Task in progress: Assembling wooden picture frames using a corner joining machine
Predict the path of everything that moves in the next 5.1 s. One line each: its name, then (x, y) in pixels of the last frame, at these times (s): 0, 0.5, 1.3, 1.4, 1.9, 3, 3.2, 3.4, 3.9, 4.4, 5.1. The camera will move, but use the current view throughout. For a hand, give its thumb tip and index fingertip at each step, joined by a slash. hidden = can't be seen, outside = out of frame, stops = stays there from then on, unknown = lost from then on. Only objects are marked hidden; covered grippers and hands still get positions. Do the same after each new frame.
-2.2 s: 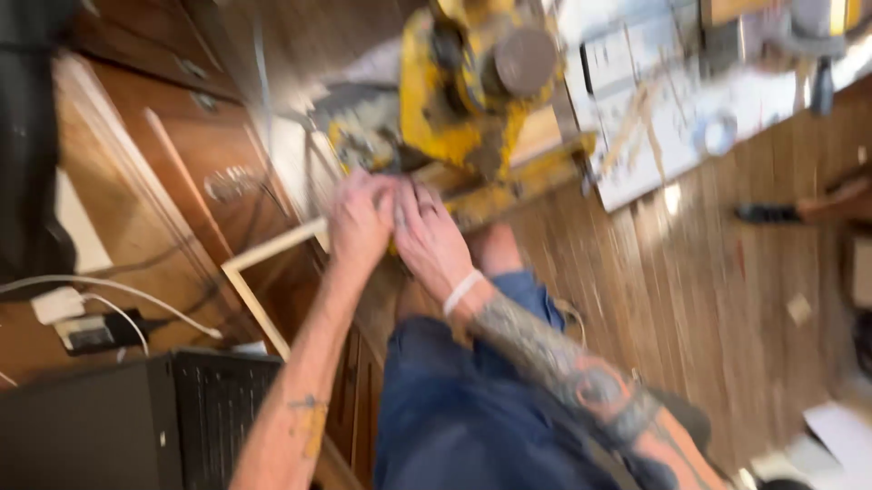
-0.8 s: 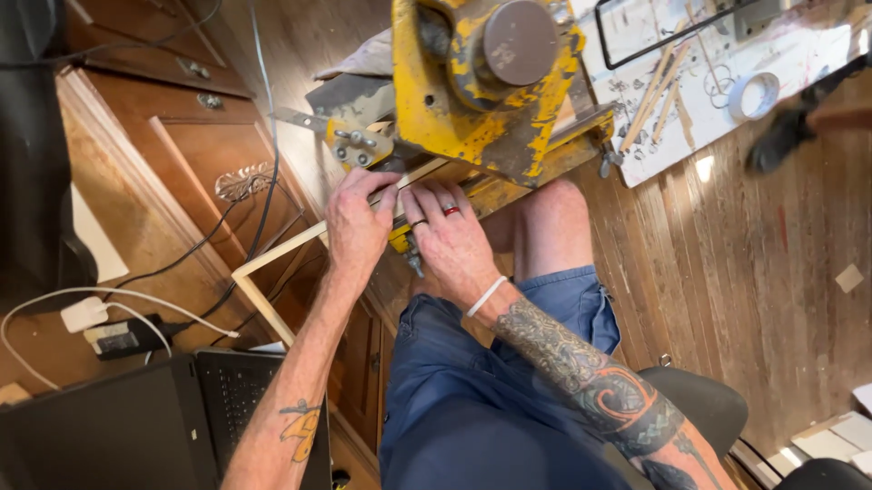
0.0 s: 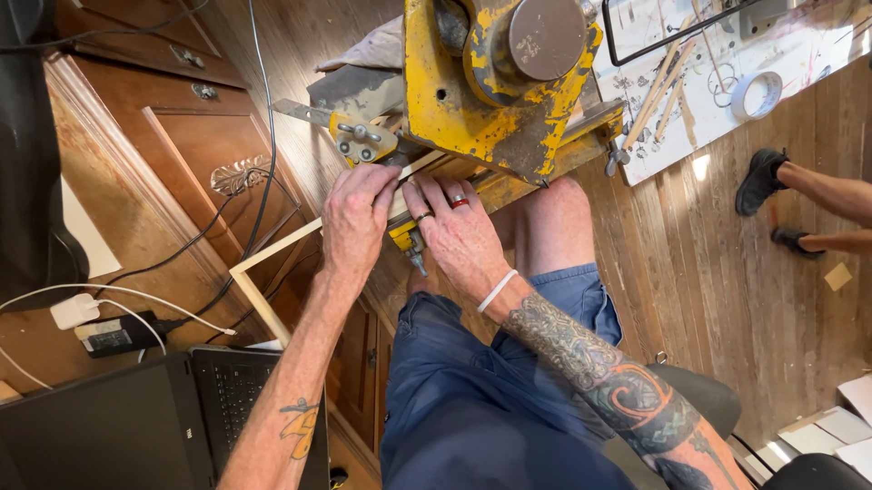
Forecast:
left hand: (392, 183)/(400, 171) (396, 181)/(404, 169) (400, 184)/(409, 172) (401, 183)/(411, 172) (402, 185)/(411, 172) (402, 179)/(411, 169) (401, 179)/(411, 170) (401, 181)/(412, 172) (404, 174)/(413, 168) (406, 185)/(413, 179) (405, 185)/(416, 176)

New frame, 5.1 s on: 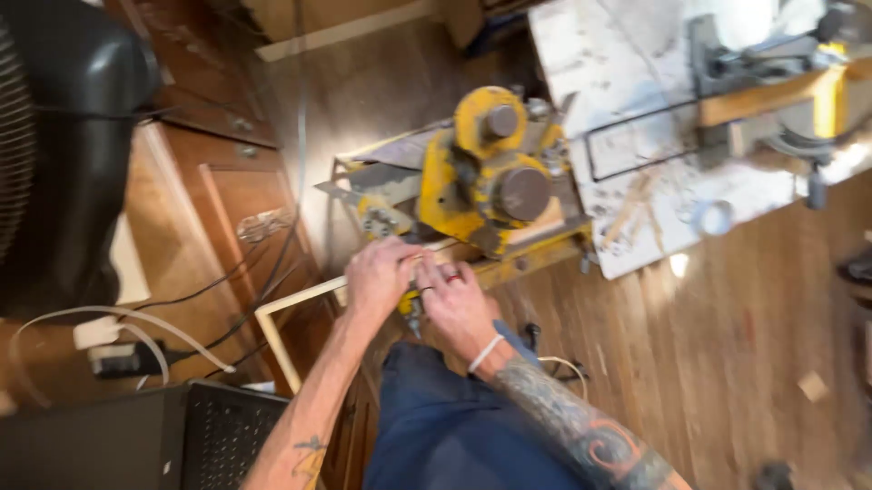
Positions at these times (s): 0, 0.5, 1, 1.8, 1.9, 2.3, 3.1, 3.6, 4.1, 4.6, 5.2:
L-shaped light wooden frame piece: (316, 290) (320, 286) (321, 292) (321, 290) (320, 300) (319, 288) (324, 294) (306, 299) (293, 292) (271, 338) (306, 380)
left hand: (415, 258)/(425, 252) (414, 254)/(423, 249) (413, 252)/(422, 247) (412, 254)/(421, 249) (412, 254)/(421, 249) (410, 252)/(420, 250) (402, 259)/(411, 248) (387, 270)/(396, 253) (364, 270)/(378, 254) (347, 304)/(367, 289) (360, 358)/(377, 340)
right hand: (430, 291)/(419, 263) (431, 288)/(422, 258) (432, 286)/(422, 264) (428, 287)/(420, 268) (429, 287)/(421, 267) (428, 286)/(421, 265) (440, 284)/(431, 276) (435, 285)/(426, 262) (418, 301)/(427, 266) (429, 301)/(433, 278) (429, 384)/(445, 356)

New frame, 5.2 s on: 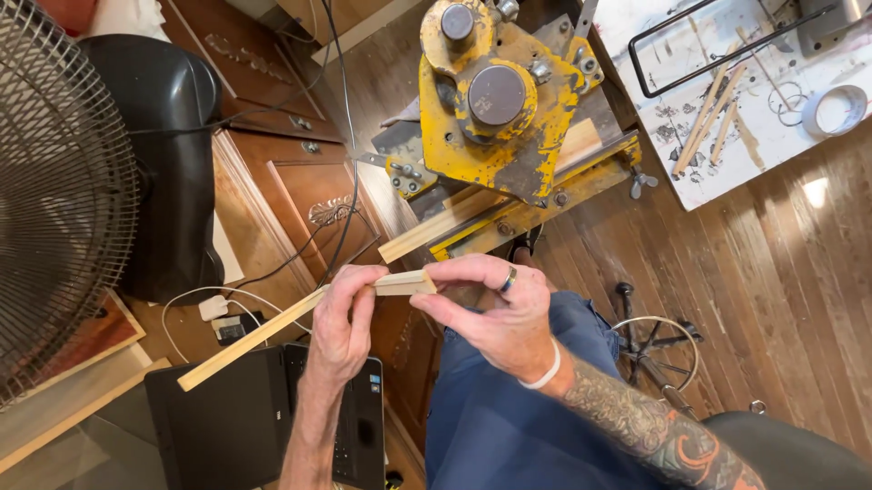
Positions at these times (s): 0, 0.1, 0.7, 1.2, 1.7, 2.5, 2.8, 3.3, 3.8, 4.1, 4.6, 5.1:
L-shaped light wooden frame piece: (311, 301) (310, 303) (251, 299) (272, 306) (269, 311) (311, 292) (319, 298) (316, 311) (318, 314) (331, 329) (637, 483) (862, 362)
left hand: (370, 288)/(384, 270) (370, 289)/(384, 272) (372, 284)/(388, 266) (394, 308)/(409, 282) (386, 301)/(405, 278) (413, 290)/(425, 267) (418, 288)/(432, 269) (420, 291)/(434, 271) (424, 297)/(441, 278) (446, 329)/(469, 313) outside (735, 361)/(766, 344)
right hand: (419, 298)/(429, 269) (419, 300)/(430, 274) (463, 270)/(471, 250) (482, 267)/(491, 252) (474, 272)/(485, 250) (490, 259)/(500, 241) (491, 256)/(499, 237) (495, 262)/(501, 245) (501, 271)/(507, 254) (541, 320)/(541, 302) outside/(641, 448) outside/(852, 336)

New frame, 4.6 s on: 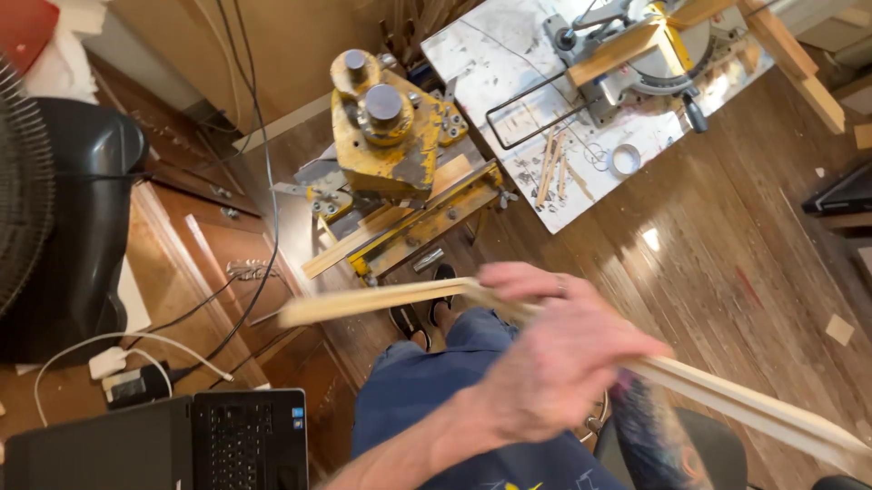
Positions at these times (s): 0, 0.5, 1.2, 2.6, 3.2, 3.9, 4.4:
L-shaped light wooden frame piece: (497, 301) (626, 244) (572, 141) (533, 131) (552, 137) (567, 145) (568, 141)
left hand: (625, 359)/(660, 348) (555, 246)/(566, 228) (499, 182)/(488, 172) (387, 229)/(388, 228) (373, 230)/(370, 220) (507, 175)/(512, 163) (513, 174)/(515, 162)
right hand: (569, 313)/(506, 303) (648, 265)/(631, 248) (581, 144)/(573, 145) (547, 131)/(535, 129) (563, 136)/(550, 132) (579, 150)/(562, 148) (580, 144)/(563, 142)

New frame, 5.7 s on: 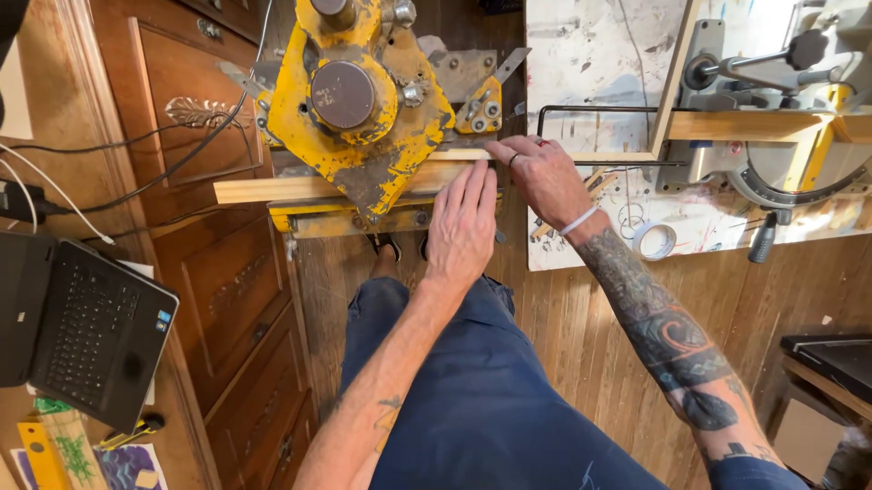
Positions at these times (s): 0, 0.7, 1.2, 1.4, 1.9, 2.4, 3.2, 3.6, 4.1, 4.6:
L-shaped light wooden frame piece: (599, 157) (588, 141) (577, 142) (577, 136) (580, 143) (585, 143) (582, 143) stops
left hand: (487, 206)/(492, 172) (507, 194)/(482, 158) (505, 201)/(480, 163) (507, 206)/(479, 164) (502, 209)/(480, 159) (502, 211)/(483, 161) (505, 213)/(480, 165) (500, 214)/(479, 170) (496, 206)/(476, 172) (492, 207)/(477, 174)
right hand: (511, 162)/(486, 146) (497, 152)/(478, 143) (492, 154)/(471, 144) (488, 150)/(466, 141) (487, 158)/(465, 144) (481, 159)/(463, 145) (481, 159)/(463, 144) (483, 159)/(464, 144) (492, 157)/(465, 143) (490, 157)/(465, 143)

